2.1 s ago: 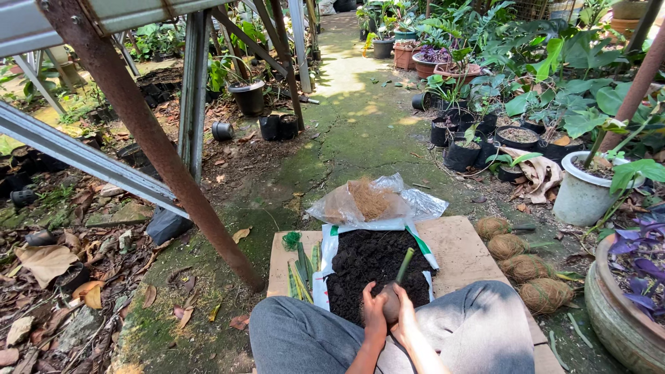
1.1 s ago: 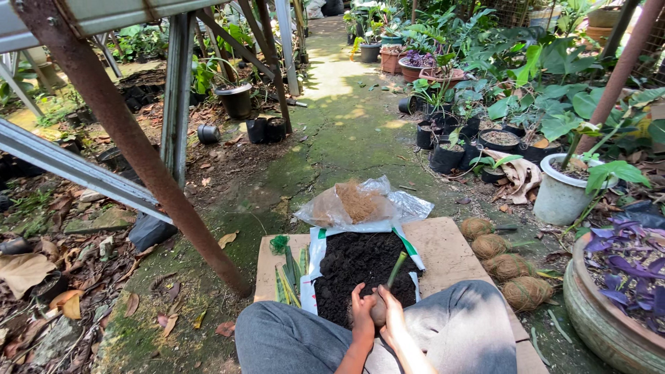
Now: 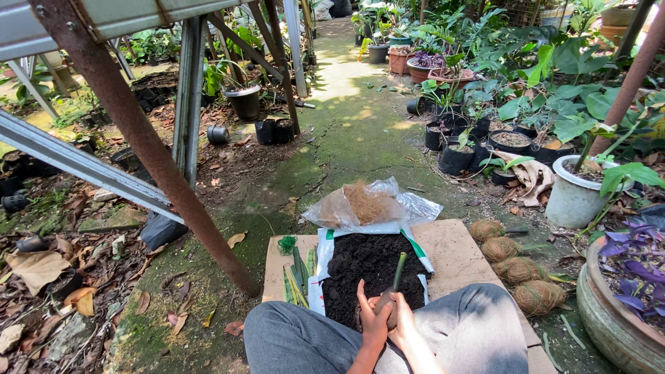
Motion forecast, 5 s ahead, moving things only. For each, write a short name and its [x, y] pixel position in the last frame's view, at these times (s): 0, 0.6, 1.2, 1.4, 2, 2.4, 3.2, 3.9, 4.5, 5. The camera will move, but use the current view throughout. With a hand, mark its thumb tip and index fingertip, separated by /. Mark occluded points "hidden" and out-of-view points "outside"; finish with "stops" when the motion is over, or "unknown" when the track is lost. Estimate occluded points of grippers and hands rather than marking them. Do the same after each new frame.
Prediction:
left hand: [388, 305]/[363, 281] [391, 305]/[363, 286] [389, 301]/[377, 288] [386, 301]/[375, 287] [386, 302]/[377, 289] [389, 302]/[377, 289] [382, 299]/[373, 285] stops

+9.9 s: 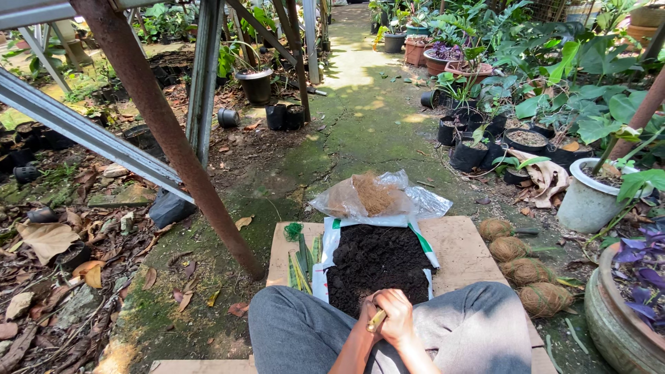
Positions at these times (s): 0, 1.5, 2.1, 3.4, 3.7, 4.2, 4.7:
soil ball with green plant cutting: [382, 311] [374, 313] [384, 310] [385, 302] [382, 305] [388, 298] [383, 296]
left hand: [390, 298]/[393, 298] [386, 302]/[386, 298] [385, 295]/[392, 296] [370, 286]/[371, 277] [369, 282]/[382, 291] [375, 286]/[371, 276] [374, 286]/[379, 283]
right hand: [368, 303]/[377, 304] [364, 304]/[366, 292] [373, 304]/[372, 294] [387, 291]/[385, 281] [370, 302]/[376, 290] [383, 286]/[389, 284] [374, 293]/[382, 289]

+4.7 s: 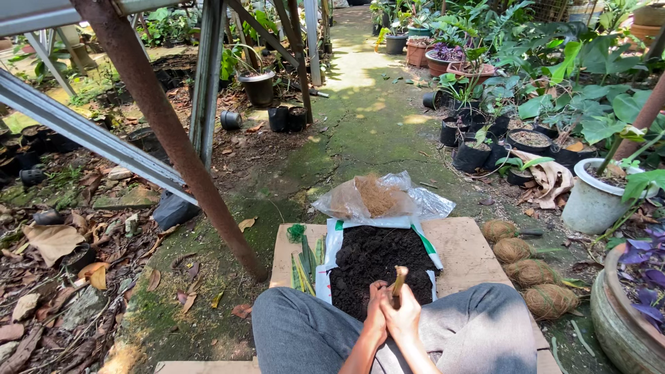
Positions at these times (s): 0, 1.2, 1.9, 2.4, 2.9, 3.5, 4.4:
left hand: [383, 288]/[388, 285] [402, 298]/[385, 274] [393, 291]/[379, 273] [406, 298]/[391, 278] [399, 295]/[393, 282] [395, 294]/[386, 281] [398, 297]/[395, 290]
right hand: [383, 295]/[391, 291] [408, 283]/[395, 285] [414, 289]/[404, 282] [409, 287]/[403, 286] [412, 284]/[402, 285] [406, 287]/[396, 286] [407, 286]/[395, 291]

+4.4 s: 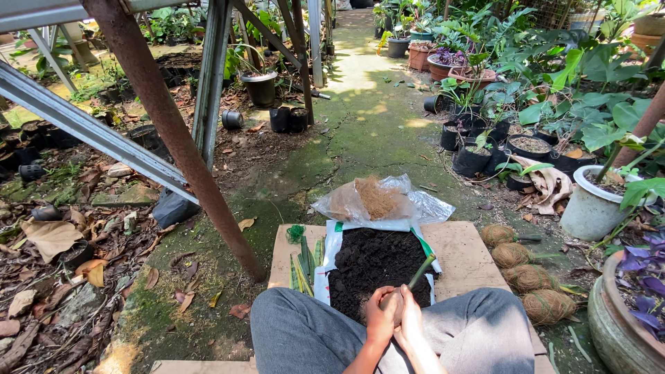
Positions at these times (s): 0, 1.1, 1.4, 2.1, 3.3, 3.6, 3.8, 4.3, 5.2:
left hand: [395, 297]/[393, 290] [383, 292]/[392, 293] [387, 293]/[399, 295] [382, 286]/[393, 288] [392, 294]/[388, 285] [397, 298]/[392, 283] [389, 294]/[382, 280] [397, 298]/[388, 283] [386, 293]/[382, 282]
right hand: [405, 287]/[392, 291] [374, 303]/[385, 289] [389, 292]/[393, 292] [407, 287]/[399, 283] [403, 287]/[394, 286] [402, 285]/[394, 284] [399, 285]/[388, 288] [401, 288]/[389, 289] [405, 288]/[399, 284]

